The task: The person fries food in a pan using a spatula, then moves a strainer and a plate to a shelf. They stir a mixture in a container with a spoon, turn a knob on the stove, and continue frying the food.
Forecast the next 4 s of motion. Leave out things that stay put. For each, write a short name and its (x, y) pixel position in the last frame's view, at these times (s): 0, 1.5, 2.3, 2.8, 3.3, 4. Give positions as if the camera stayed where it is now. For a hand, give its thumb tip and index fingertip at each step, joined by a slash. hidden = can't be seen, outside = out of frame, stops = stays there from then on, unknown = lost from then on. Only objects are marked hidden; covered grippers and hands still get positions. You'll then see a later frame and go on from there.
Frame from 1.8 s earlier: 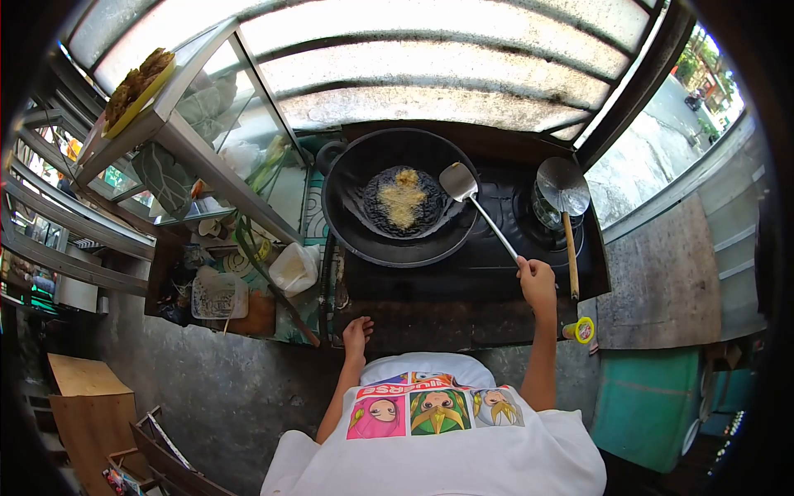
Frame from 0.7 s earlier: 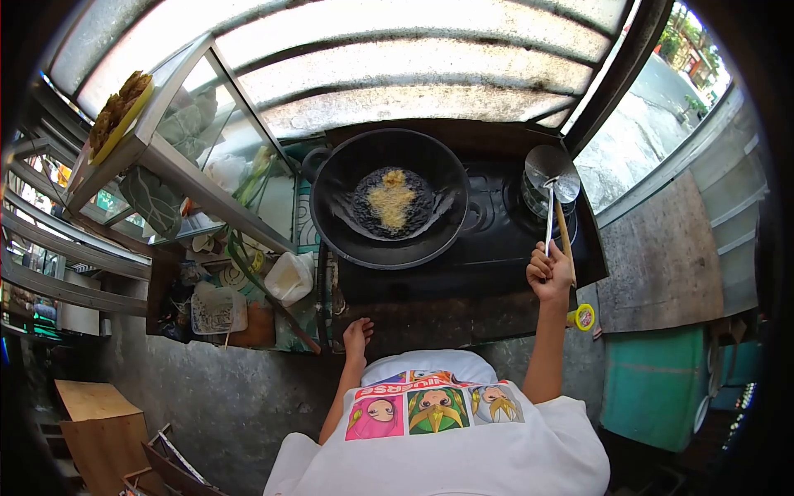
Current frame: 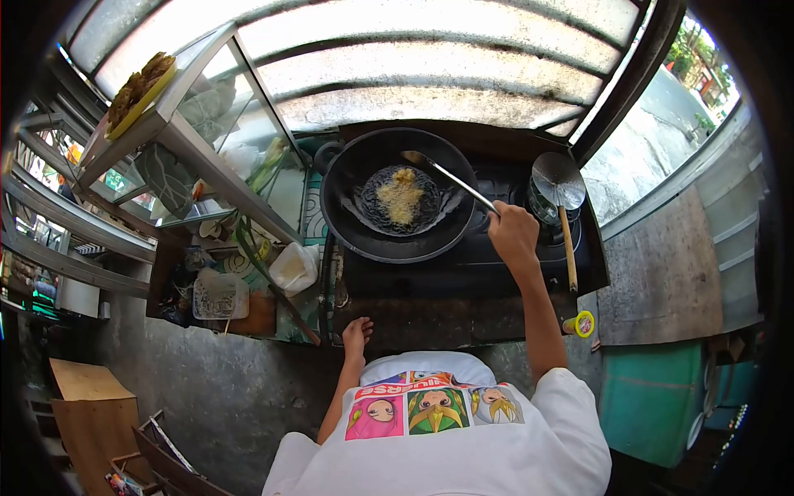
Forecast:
metal spatula: (458, 181) (453, 236) (431, 203) (453, 227) (478, 199) (450, 201)
golden fritter: (403, 177) (396, 229) (368, 188) stops
right hand: (493, 212)/(498, 215) (511, 248)/(505, 247) (485, 232)/(480, 221) (504, 254)/(496, 242) (513, 230)/(518, 232) (483, 231)/(485, 230)

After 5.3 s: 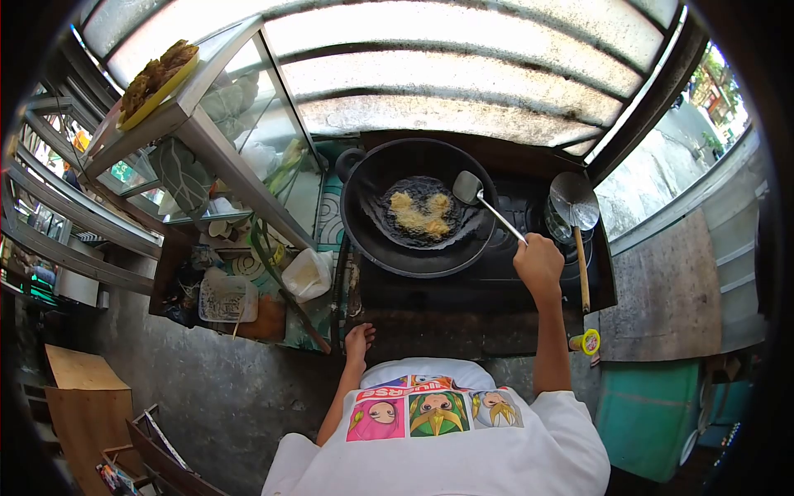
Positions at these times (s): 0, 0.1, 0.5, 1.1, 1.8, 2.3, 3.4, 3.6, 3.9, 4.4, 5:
metal spatula: (495, 212) (492, 220) (472, 222) (470, 225) (474, 226) (475, 231) (467, 244) (476, 234) (500, 218) (473, 228) (474, 224)
golden fritter: (435, 227) (435, 227) (435, 227) (435, 227) (435, 227) (435, 227) (458, 229) (460, 234) (444, 229) stops
golden fritter: (438, 205) (438, 205) (417, 210) (423, 235) (423, 235) (423, 235) (423, 235) (423, 235) (423, 235) (423, 235) (425, 214)
right hand: (521, 242)/(526, 247) (522, 248)/(527, 253) (510, 254)/(511, 256) (505, 256)/(509, 261) (511, 258)/(514, 258) (510, 260)/(512, 262) (496, 271)/(500, 278) (505, 263)/(509, 270) (523, 250)/(527, 255) (507, 258)/(511, 263) (503, 252)/(508, 258)

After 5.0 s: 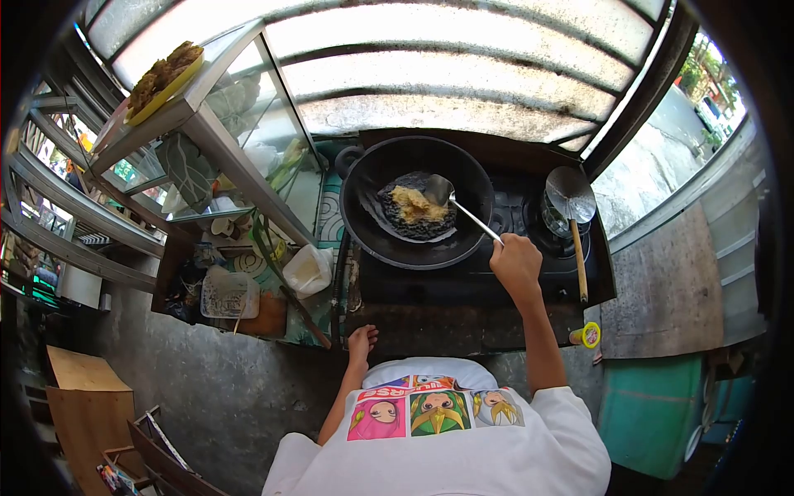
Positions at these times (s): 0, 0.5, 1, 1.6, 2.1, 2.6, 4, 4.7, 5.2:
metal spatula: (469, 215) (460, 216) (461, 205) (464, 214) (466, 216) (471, 211) (468, 211) (479, 234) (463, 231)
golden fritter: (434, 212) (434, 212) (434, 212) (434, 212) (434, 212) (434, 212) (434, 212) (434, 212) (424, 226)
golden fritter: (419, 201) (417, 209) (425, 200) (436, 178) (435, 211) (435, 211) (426, 201) (421, 194) (421, 194)
right hand: (499, 242)/(504, 247) (496, 243)/(501, 248) (495, 233)/(501, 238) (495, 242)/(501, 246) (501, 244)/(507, 247) (503, 239)/(505, 239) (504, 240)/(507, 242) (521, 260)/(523, 259) (507, 256)/(508, 251)

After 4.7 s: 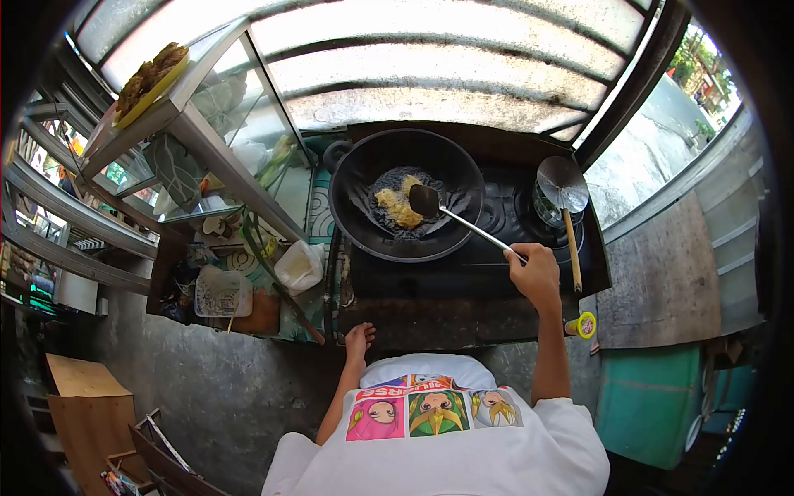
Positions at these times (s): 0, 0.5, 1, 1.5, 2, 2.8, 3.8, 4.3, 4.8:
metal spatula: (468, 224) (452, 222) (454, 223) (451, 217) (456, 215) (448, 220) (427, 208) (457, 206) (460, 218)
golden fritter: (407, 217) (411, 217) (399, 211) (411, 215) (418, 220) (429, 213) (417, 209) (417, 209) (424, 215)
right hand: (512, 250)/(513, 249) (497, 246)/(498, 241) (503, 247)/(500, 237) (501, 244)/(494, 232) (503, 239)/(498, 229) (474, 241)/(483, 249) (465, 237)/(471, 245) (489, 234)/(494, 240) (503, 245)/(506, 241)

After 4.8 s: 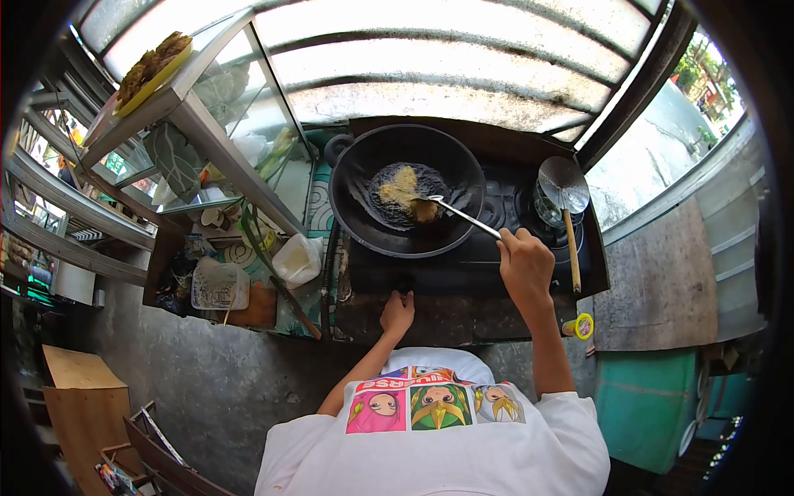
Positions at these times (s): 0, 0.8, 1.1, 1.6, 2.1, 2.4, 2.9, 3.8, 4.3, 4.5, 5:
metal spatula: (462, 215) (462, 214) (464, 209) (384, 267) (389, 296) (389, 306) (374, 313) (371, 307) stops
left hand: (411, 293)/(403, 300) (414, 300)/(409, 305) (420, 314)/(421, 315) (405, 323)/(417, 324) (394, 351)/(398, 355) (395, 363)/(397, 364) (385, 365)/(388, 366) (385, 360)/(387, 361) stops
right hand: (503, 243)/(507, 238) (503, 242)/(507, 236) (503, 259)/(507, 263) (422, 338)/(405, 342) (395, 304)/(409, 305) (390, 294)/(405, 299) (395, 290)/(409, 293) stops

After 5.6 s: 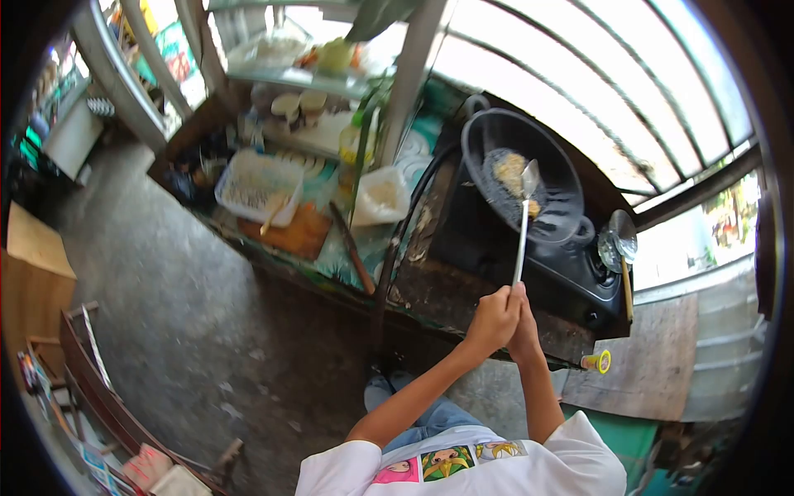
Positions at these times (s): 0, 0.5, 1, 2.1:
metal spatula: (524, 231) (577, 233) (602, 218) (611, 238)
golden fritter: (532, 208) (532, 208) (532, 208) (547, 198)
left hand: (520, 285)/(515, 299) (569, 279)/(563, 306) (453, 278)/(460, 290) (467, 262)/(472, 268)
right hand: (525, 287)/(504, 294) (568, 275)/(556, 287) (606, 252)/(606, 260) (628, 275)/(629, 277)

